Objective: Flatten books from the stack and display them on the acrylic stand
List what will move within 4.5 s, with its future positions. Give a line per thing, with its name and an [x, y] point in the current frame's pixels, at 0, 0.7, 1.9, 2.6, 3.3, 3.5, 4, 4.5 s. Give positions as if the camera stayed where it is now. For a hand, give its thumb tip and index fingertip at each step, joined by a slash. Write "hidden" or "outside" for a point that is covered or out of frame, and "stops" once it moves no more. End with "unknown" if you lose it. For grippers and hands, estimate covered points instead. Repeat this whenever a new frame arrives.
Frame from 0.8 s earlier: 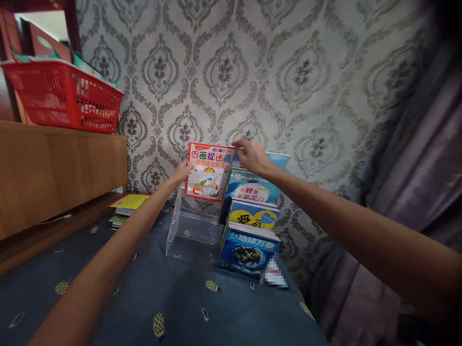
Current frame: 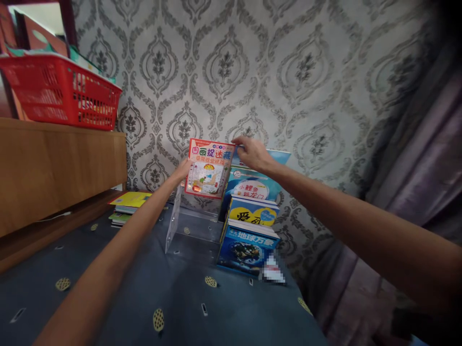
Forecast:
yellow math workbook: [131, 198] [131, 198] [137, 201] [136, 212] [120, 260] [120, 258] [119, 269] [160, 314]
left hand: [194, 161]/[196, 164] [192, 163]/[192, 165] [155, 209]/[156, 207] [140, 231]/[141, 227] [120, 261]/[120, 255] [114, 248]/[111, 241] [112, 259]/[110, 248] [146, 310]/[143, 286]
right hand: [239, 148]/[230, 141] [239, 150]/[230, 143] [217, 319]/[207, 316] [217, 320]/[206, 321] [216, 322]/[205, 319] [217, 329]/[206, 311] [254, 313]/[252, 294] [258, 312]/[253, 295]

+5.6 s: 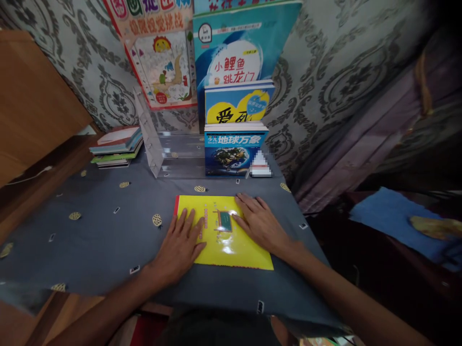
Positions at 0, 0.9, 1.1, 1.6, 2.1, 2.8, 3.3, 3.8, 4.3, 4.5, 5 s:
yellow math workbook: [220, 230] [230, 237] [231, 237] [232, 237] [232, 225] stops
left hand: [204, 241]/[204, 218] [219, 213]/[224, 203] [218, 213]/[223, 202] [219, 213]/[221, 201] [218, 204]/[218, 192] [217, 204]/[216, 192] [218, 203]/[216, 192] [217, 204]/[217, 193] [221, 231]/[225, 220] [231, 273]/[236, 253] [229, 277]/[237, 258]
right hand: [234, 214]/[233, 199] [242, 232]/[234, 224] [216, 212]/[209, 197] [234, 207]/[231, 194] [234, 198]/[230, 187] [244, 199]/[241, 188] [256, 230]/[248, 215] [270, 273]/[256, 256] [270, 281]/[257, 267] stops

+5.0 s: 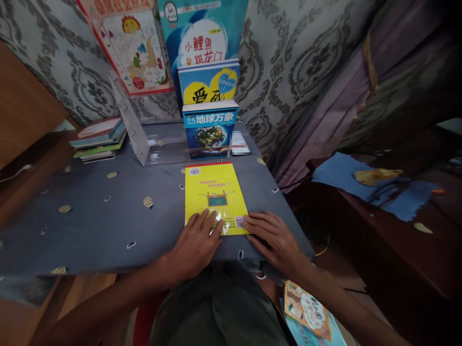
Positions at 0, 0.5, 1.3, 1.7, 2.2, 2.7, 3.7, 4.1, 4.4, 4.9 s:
yellow math workbook: [215, 197] [216, 196] [216, 198] [215, 197] [217, 199] [216, 199] [214, 201] [216, 227] [217, 228] [221, 212]
left hand: [216, 237]/[222, 222] [191, 227]/[208, 216] [192, 231]/[212, 220] [196, 214]/[202, 205] [190, 181]/[193, 174] [189, 181]/[192, 178] [188, 184]/[193, 180] [187, 205]/[193, 197] [171, 219]/[190, 209] [178, 210]/[190, 202]
right hand: [249, 233]/[238, 224] [205, 258]/[186, 245] [250, 248]/[239, 240] [228, 216]/[217, 207] [194, 178]/[187, 165] [226, 172]/[220, 163] [239, 247]/[234, 225] [257, 265]/[241, 255] [261, 262]/[242, 253] [273, 216]/[261, 204]

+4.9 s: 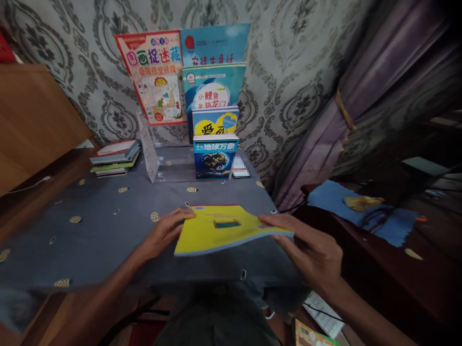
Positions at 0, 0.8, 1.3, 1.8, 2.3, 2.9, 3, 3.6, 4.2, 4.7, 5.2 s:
yellow math workbook: [225, 227] [214, 193] [216, 218] stops
left hand: [186, 224]/[196, 217] [185, 191]/[186, 190] [194, 212]/[190, 205] [194, 199]/[195, 195] [196, 200]/[197, 194] [197, 201]/[198, 194] [197, 201]/[198, 194] [216, 202]/[218, 196] [240, 243]/[247, 233] [246, 260]/[252, 251] [247, 265]/[252, 250]
right hand: [270, 231]/[260, 220] [236, 198]/[233, 192] [232, 210]/[230, 207] [234, 212]/[231, 204] [203, 201]/[195, 186] [226, 192]/[219, 185] [231, 190]/[223, 185] [233, 187]/[226, 182] [232, 189]/[227, 181] stops

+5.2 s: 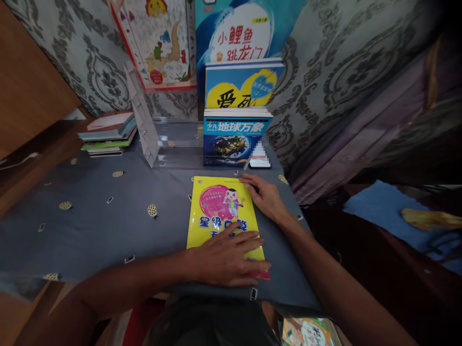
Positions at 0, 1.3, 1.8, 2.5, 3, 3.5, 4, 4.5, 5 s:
yellow math workbook: [224, 223] [222, 220] [222, 220] [223, 219] [220, 215] [218, 219] [207, 223] [203, 211] [201, 211]
left hand: [259, 287]/[267, 267] [192, 184]/[200, 183] [192, 185]/[200, 183] [194, 188]/[198, 183] [200, 190]/[201, 186] [221, 207]/[228, 200] [246, 247]/[240, 238] [228, 233]/[228, 225] [225, 231]/[229, 224]
right hand: [247, 186]/[237, 176] [196, 221]/[181, 211] [190, 270]/[177, 264] [224, 223]/[218, 206] [239, 188]/[231, 179] [249, 186]/[236, 175] [249, 185]/[241, 181] [231, 187]/[221, 179] [246, 213]/[232, 207]

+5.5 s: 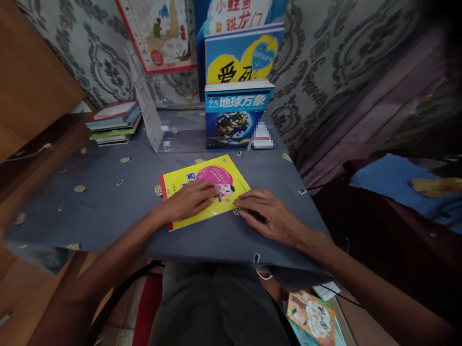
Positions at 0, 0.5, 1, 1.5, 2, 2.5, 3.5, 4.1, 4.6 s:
yellow math workbook: [204, 190] [207, 189] [204, 190] [203, 191] [206, 191] [203, 196] [215, 201] [229, 198] [229, 199]
left hand: [212, 198]/[220, 195] [174, 173]/[184, 174] [175, 174]/[185, 174] [185, 177]/[192, 177] [223, 195]/[222, 178] [216, 177]/[209, 163] [209, 157]/[207, 166] [210, 162]/[204, 166] [202, 169]/[206, 165]
right hand: [241, 211]/[228, 206] [176, 203]/[165, 199] [177, 238]/[164, 237] [236, 187]/[228, 184] [235, 170]/[226, 166] [238, 173]/[228, 170] [243, 161]/[240, 168] [257, 151]/[257, 152] [248, 159]/[250, 153]

